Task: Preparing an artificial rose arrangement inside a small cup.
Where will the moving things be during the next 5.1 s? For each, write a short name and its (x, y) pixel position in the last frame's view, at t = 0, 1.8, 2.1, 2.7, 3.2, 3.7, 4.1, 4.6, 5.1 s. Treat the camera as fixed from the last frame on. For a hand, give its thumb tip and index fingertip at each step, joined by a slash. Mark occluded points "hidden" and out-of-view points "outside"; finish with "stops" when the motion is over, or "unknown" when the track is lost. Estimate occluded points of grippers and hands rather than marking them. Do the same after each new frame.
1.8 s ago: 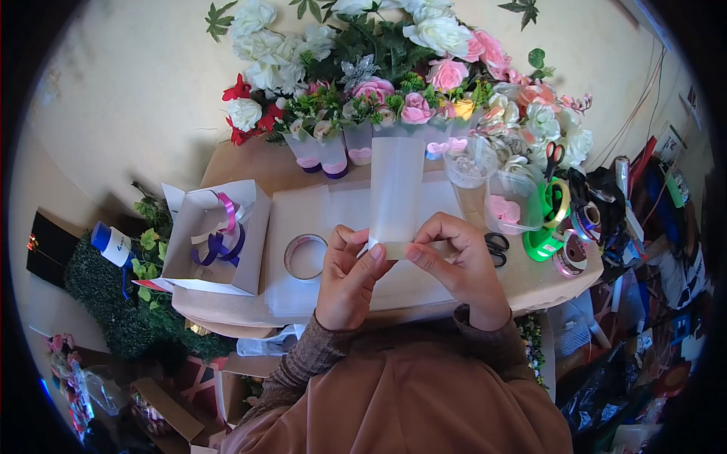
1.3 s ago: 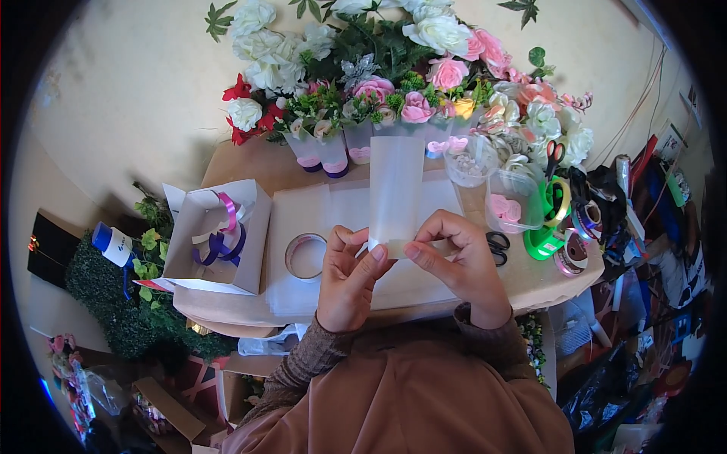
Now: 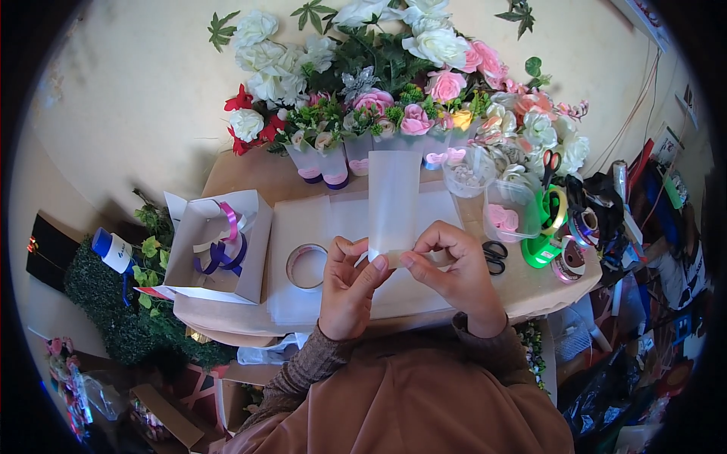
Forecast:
frosted plastic cup with pale yellow ribbon band: (393, 209) (378, 210) (385, 210) (379, 209) (374, 211) (379, 214) (383, 213) (386, 205) (379, 204)
left hand: (379, 261)/(359, 252) (358, 252)/(354, 248) (355, 251)/(376, 235) (336, 250)/(381, 236) (331, 252)/(386, 238) (337, 259)/(389, 241) (342, 258)/(393, 236) (371, 262)/(359, 245) (359, 250)/(357, 242)
right hand: (405, 260)/(418, 258) (412, 254)/(423, 257) (404, 256)/(415, 259) (401, 258)/(409, 258) (399, 261)/(410, 256) (400, 270)/(398, 244) (400, 268)/(401, 252) (396, 265)/(415, 249) (406, 250)/(412, 249)

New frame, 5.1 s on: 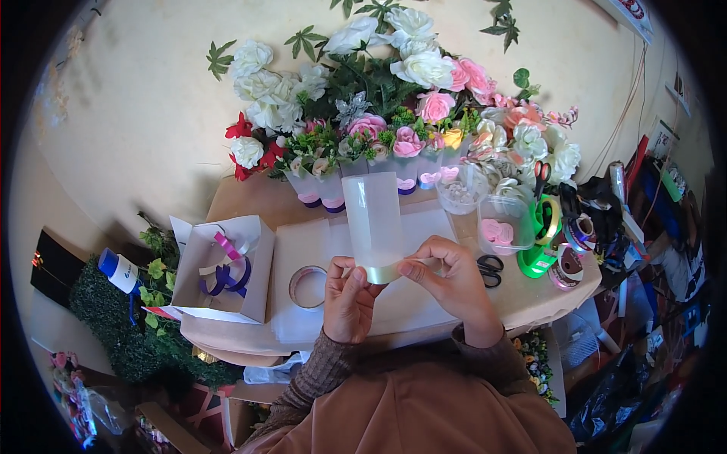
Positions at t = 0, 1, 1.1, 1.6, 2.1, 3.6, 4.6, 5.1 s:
frosted plastic cup with pale yellow ribbon band: (374, 226) (366, 227) (364, 228) (362, 230) (362, 233) (362, 231) (359, 230) (354, 233)
left hand: (356, 270)/(354, 262) (371, 277)/(360, 271) (371, 278)/(360, 270) (355, 276)/(372, 253) (350, 278)/(379, 255) (384, 290)/(356, 267) (366, 285)/(358, 252) (360, 286)/(359, 248)
right hand: (401, 268)/(407, 267) (397, 267)/(405, 264) (394, 268)/(403, 266) (397, 271)/(404, 272) (392, 273)/(401, 274) (388, 281)/(406, 262) (403, 272)/(404, 268) (400, 272)/(402, 269)

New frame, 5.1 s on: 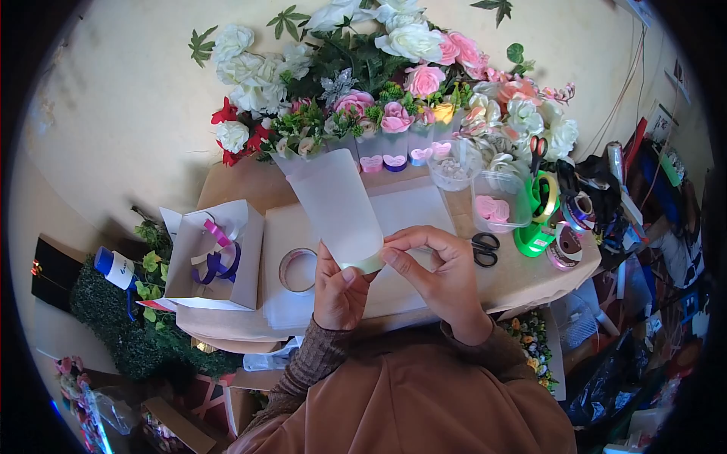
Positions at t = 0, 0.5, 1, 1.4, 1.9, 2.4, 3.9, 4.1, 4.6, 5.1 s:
frosted plastic cup with pale yellow ribbon band: (340, 212) (336, 215) (329, 218) (330, 219) (335, 214) (347, 214) (350, 282) (350, 280) (344, 271) (330, 239)
green-handled craft knife: hidden hidden (452, 257) (452, 257) (452, 257) (452, 257) (426, 249) (425, 248) (435, 238) (446, 236)
left hand: (347, 268)/(346, 228) (358, 273)/(349, 232) (358, 275)/(352, 235) (355, 276)/(361, 234) (337, 267)/(362, 234) (343, 264)/(372, 238) (346, 276)/(321, 251) (360, 284)/(322, 252) (366, 284)/(332, 249) (301, 254)/(353, 243)
right hand: (388, 252)/(390, 249) (382, 259)/(387, 253) (372, 269)/(382, 247) (369, 270)/(386, 232) (380, 262)/(378, 233) (368, 268)/(378, 227) (439, 258)/(439, 246) (440, 257)/(439, 247) (447, 251)/(448, 241) (455, 249)/(457, 241)

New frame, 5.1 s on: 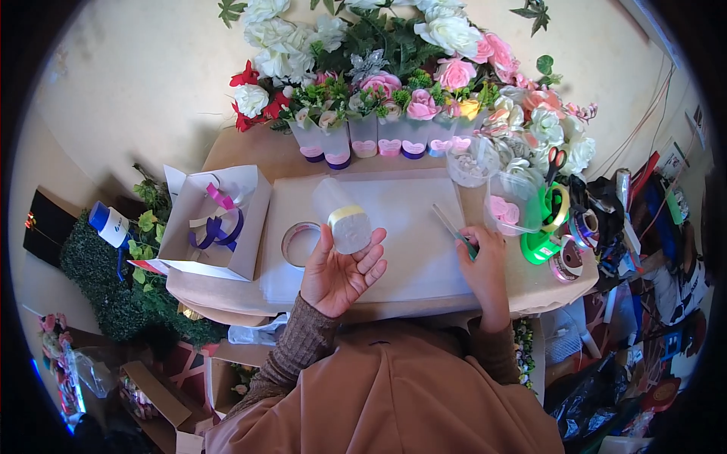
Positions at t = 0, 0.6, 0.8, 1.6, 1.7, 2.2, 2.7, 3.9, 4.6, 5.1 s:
frosted plastic cup with pale yellow ribbon band: (342, 216) (360, 225) (376, 261) (373, 254) (374, 241) (382, 225) (383, 228) (403, 232) stops
green-handled craft knife: (456, 230) (463, 228) (467, 226) (473, 223) (473, 223) (472, 225) (472, 231) (440, 252) stops
left hand: (309, 228)/(364, 224) (376, 259)/(353, 224) (381, 265)/(349, 228) (381, 261)/(350, 230) (382, 260)/(350, 230) (378, 262)/(356, 231) (352, 241)/(343, 221) (355, 243)/(349, 219) (330, 264)/(326, 253) (348, 284)/(301, 224)
right hand: (461, 245)/(464, 237) (465, 242)/(470, 234) (469, 240)/(474, 233) (476, 238)/(481, 232) (476, 238)/(481, 232) (474, 239)/(481, 231) (477, 244)/(479, 233) (451, 260)/(450, 249) (464, 237)/(465, 221) (459, 227)/(455, 218)

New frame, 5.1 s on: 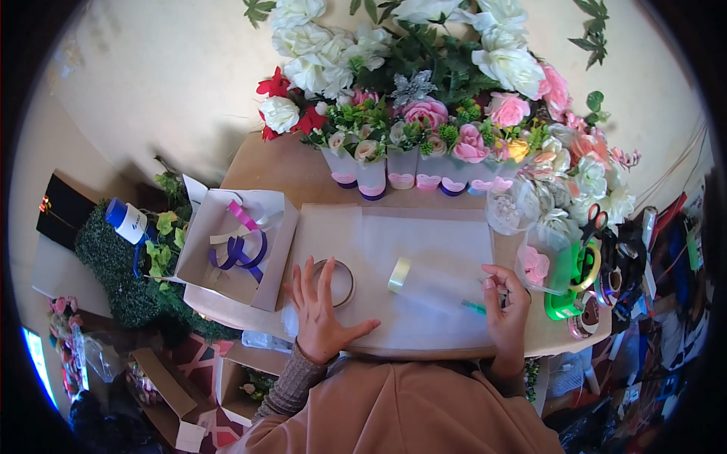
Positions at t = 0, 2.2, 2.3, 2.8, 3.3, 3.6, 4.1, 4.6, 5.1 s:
yellow artificial rose with green sprigs: hidden hidden hidden hidden hidden (252, 375) (195, 353) (315, 302) (408, 343)
left hand: (371, 323)/(330, 262) (278, 369)/(261, 366) (280, 364)/(264, 362) (288, 371)/(278, 371) (271, 376)/(263, 372) (247, 380)/(242, 378) (197, 369)/(187, 343) (322, 331)/(262, 268) (396, 359)/(365, 298)
right hand: (489, 282)/(487, 271) (378, 365)/(366, 356) (379, 364)/(367, 355) (372, 361)/(363, 354) (367, 363)/(361, 357) (368, 368)/(361, 361) (375, 382)/(363, 374) (382, 363)/(374, 324) (389, 363)/(388, 321)

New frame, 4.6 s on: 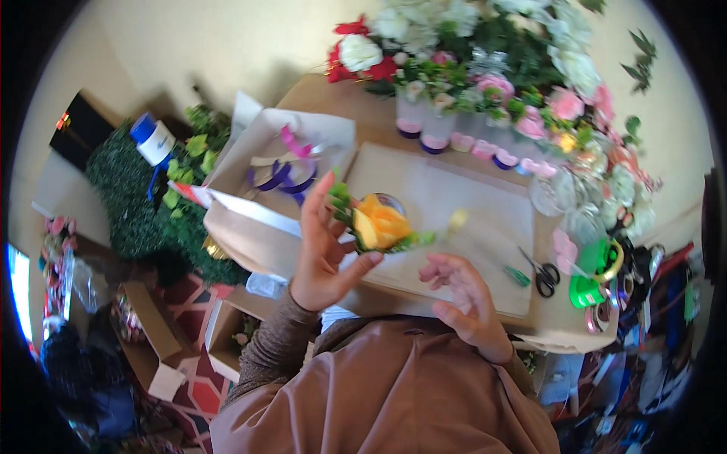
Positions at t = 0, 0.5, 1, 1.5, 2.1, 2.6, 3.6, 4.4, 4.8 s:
yellow artificial rose with green sprigs: (381, 225) (463, 288) (508, 276) (475, 264) (459, 241) (470, 246) (469, 254) (475, 300) (491, 305)
left hand: (379, 260)/(330, 177) (442, 307)/(436, 227) (459, 316)/(457, 227) (470, 297)/(477, 237) (442, 230)/(468, 231) (440, 229)/(476, 237) (454, 270)/(483, 246) (444, 304)/(455, 306) (460, 303)/(481, 291)
right hand: (432, 307)/(429, 264) (442, 306)/(444, 263) (489, 273)/(495, 261) (493, 272)/(500, 248) (458, 290)/(457, 277) (464, 272)/(477, 269) (508, 271)/(526, 245) (461, 334)/(458, 290) (471, 314)/(478, 299)

